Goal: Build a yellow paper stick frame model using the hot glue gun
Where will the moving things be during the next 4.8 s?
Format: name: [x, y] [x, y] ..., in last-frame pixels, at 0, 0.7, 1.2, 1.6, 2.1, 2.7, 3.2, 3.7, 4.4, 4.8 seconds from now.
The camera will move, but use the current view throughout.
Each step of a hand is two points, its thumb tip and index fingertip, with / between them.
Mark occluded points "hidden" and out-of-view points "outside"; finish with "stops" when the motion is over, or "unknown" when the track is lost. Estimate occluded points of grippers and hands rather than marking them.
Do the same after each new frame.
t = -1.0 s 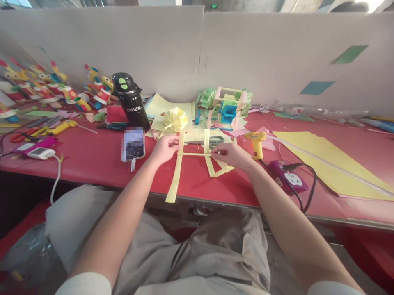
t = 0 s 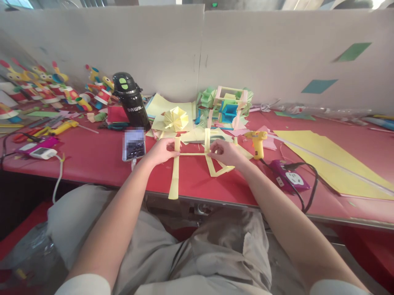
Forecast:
left hand: [183, 154]/[182, 149] [181, 153]/[182, 148] [181, 153]/[182, 148] [181, 153]/[183, 148] [181, 153]/[183, 149] [179, 154]/[179, 151] [179, 153]/[180, 151] [180, 153]/[181, 151] [174, 139]/[180, 133] [167, 143]/[175, 117]
right hand: [209, 154]/[212, 152] [210, 145]/[209, 148] [210, 146]/[212, 149] [210, 147]/[212, 149] [209, 151]/[213, 152] [209, 151]/[213, 153] [209, 155]/[213, 157] stops

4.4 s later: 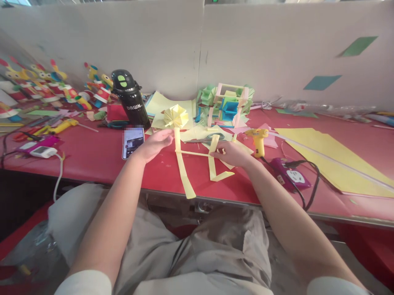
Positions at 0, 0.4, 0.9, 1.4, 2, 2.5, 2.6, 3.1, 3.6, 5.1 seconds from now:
left hand: [173, 138]/[180, 131] [166, 141]/[175, 115] [182, 131]/[181, 135] [190, 138]/[185, 144] [201, 154]/[200, 156] [199, 154]/[202, 156] [199, 154]/[202, 156] [172, 132]/[169, 126] [181, 145]/[178, 145] [179, 148]/[178, 146]
right hand: [211, 153]/[215, 155] [211, 153]/[215, 155] [211, 153]/[214, 155] [211, 153]/[215, 156] [210, 153]/[212, 156] [208, 152]/[210, 156] [209, 154]/[208, 155] [210, 155]/[212, 156] [210, 153]/[213, 157] [253, 154]/[255, 156]

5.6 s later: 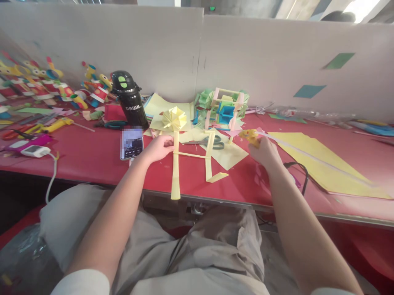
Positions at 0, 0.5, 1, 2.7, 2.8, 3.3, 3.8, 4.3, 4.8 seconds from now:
yellow hot glue gun: [252, 138] [220, 142] [195, 149] hidden [231, 134] [256, 136] [256, 139] stops
left hand: [178, 148]/[177, 148] [178, 148]/[181, 148] [180, 149]/[181, 150] [178, 148]/[179, 150] [179, 148]/[180, 149] [179, 148]/[181, 148] [179, 148]/[180, 148] [179, 153]/[182, 149] [180, 156]/[182, 149]
right hand: [247, 145]/[250, 144] [218, 150]/[222, 156] [196, 157]/[204, 160] unknown

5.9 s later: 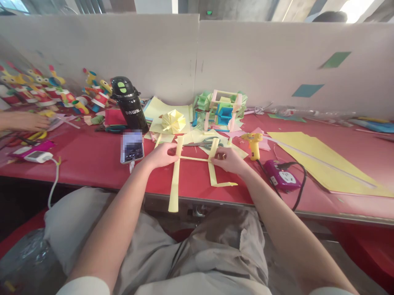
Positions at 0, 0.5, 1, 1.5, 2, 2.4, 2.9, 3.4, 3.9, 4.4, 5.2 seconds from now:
thin yellow paper stick: [159, 140] [159, 140] [159, 140] [162, 140] [195, 144] [196, 156] [195, 158] [194, 172] [194, 176] [193, 178] [193, 181]
left hand: [181, 156]/[183, 154] [174, 140]/[176, 136] [158, 144]/[159, 142] [157, 148]/[155, 147] [178, 150]/[181, 149] [186, 158]/[186, 158] [176, 167]/[179, 160] [170, 196]/[171, 183] [168, 191]/[168, 187] [168, 187]/[169, 183] [175, 184]/[173, 186]
right hand: [211, 159]/[214, 160] [211, 159]/[215, 160] [211, 156]/[216, 157] [217, 150]/[216, 150] [215, 149]/[212, 143] [214, 155]/[212, 155] [213, 160]/[211, 160] [212, 170]/[211, 171] [213, 175]/[212, 174] [210, 179]/[208, 177] [211, 183]/[208, 182]

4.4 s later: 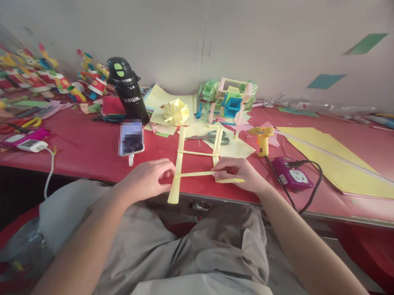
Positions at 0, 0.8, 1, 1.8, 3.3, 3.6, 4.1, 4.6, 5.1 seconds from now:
yellow paper strip frame: [198, 153] [199, 154] [200, 154] [200, 155] [198, 153] [199, 152] [200, 148] [200, 142] [201, 143]
thin yellow paper stick: [196, 174] [196, 177] [196, 179] [199, 181] [199, 179] [200, 177] [201, 171] [201, 164] [201, 164]
left hand: [170, 183]/[170, 179] [177, 179]/[175, 181] [177, 177]/[176, 181] [177, 177]/[175, 182] [181, 176]/[169, 181] [183, 175]/[171, 178] [185, 167]/[177, 172] [185, 160]/[178, 163] [186, 161]/[178, 164]
right hand: [215, 176]/[213, 173] [216, 181]/[212, 179] [217, 182]/[212, 181] [224, 190]/[218, 184] [225, 180]/[219, 183] [223, 178]/[220, 181] [223, 170]/[224, 174] [220, 163]/[225, 166] [218, 162]/[227, 166]

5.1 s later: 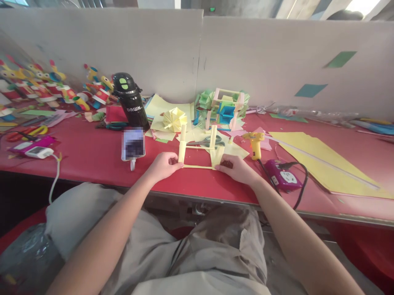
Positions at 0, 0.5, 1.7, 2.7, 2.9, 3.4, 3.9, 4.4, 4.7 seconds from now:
left hand: [185, 164]/[177, 168] [184, 165]/[178, 162] [182, 167]/[182, 170] [184, 178]/[186, 167] [185, 178]/[186, 168] [187, 179]/[192, 165] [190, 180]/[189, 165] stops
right hand: [214, 165]/[223, 169] [213, 166]/[222, 168] [214, 165]/[219, 166] [223, 179]/[211, 169] [221, 178]/[211, 169] [221, 178]/[211, 168] [221, 178]/[211, 169] [222, 178]/[212, 166] [223, 178]/[213, 166]

